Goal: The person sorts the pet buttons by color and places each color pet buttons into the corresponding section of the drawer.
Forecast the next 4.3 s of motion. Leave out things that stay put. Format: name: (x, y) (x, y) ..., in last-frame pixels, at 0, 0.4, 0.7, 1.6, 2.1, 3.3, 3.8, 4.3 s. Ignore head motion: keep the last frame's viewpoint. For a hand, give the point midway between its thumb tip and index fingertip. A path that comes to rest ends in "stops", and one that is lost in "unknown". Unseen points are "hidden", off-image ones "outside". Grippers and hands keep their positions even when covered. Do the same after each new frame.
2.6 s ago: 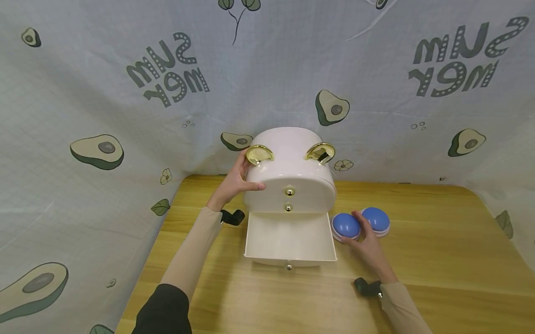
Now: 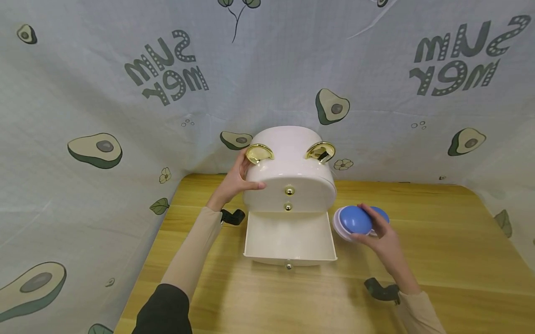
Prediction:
blue pet button: (353, 222) (349, 222) (344, 222) (304, 231) (284, 234) (284, 237) (289, 237) (289, 237)
right hand: (368, 221) (365, 221) (359, 221) (317, 230) (295, 233) (281, 233) (296, 230) (315, 225)

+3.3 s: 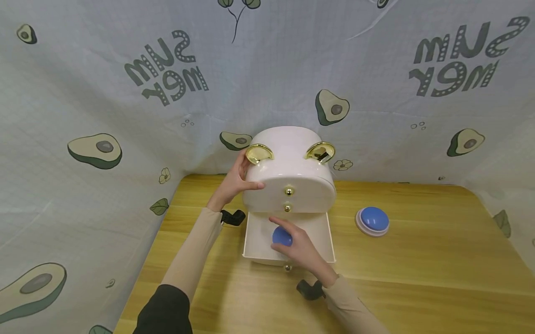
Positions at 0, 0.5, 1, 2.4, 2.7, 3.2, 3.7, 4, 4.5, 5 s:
right hand: (280, 233) (295, 230) (315, 225) (371, 217) (378, 217) (387, 217) stops

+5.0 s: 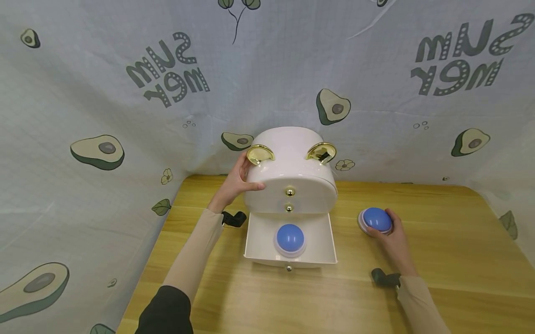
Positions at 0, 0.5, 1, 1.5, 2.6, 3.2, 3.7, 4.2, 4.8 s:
blue pet button: (375, 221) (375, 222) (374, 216) (367, 215) (315, 226) (278, 233) (269, 237) (265, 238) (269, 240)
right hand: (391, 219) (392, 218) (391, 213) (385, 212) (329, 225) (290, 231) (280, 235) (275, 237) (279, 239)

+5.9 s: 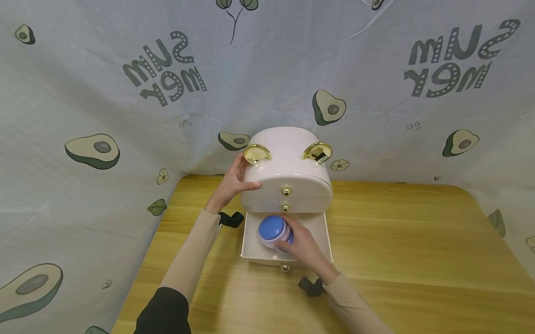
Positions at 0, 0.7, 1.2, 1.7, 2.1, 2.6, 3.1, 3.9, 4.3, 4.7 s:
blue pet button: (273, 230) (283, 220) (284, 218) (284, 218) (284, 218) (284, 218) (284, 218) (284, 218) (284, 218) hidden
right hand: (287, 230) (299, 232) (307, 236) (307, 249) (305, 266) (299, 284) (296, 281) (295, 268) (294, 258) (292, 256)

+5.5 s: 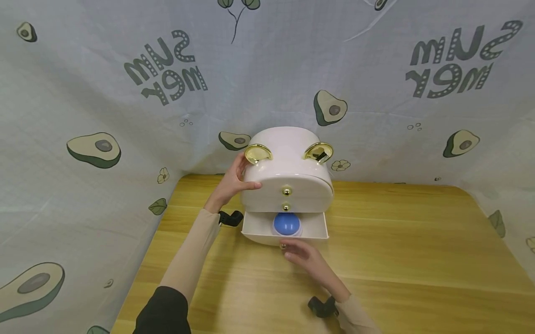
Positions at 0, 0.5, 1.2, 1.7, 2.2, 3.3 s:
right hand: (293, 250) (293, 242) (293, 233) (292, 228) (292, 225) (293, 222)

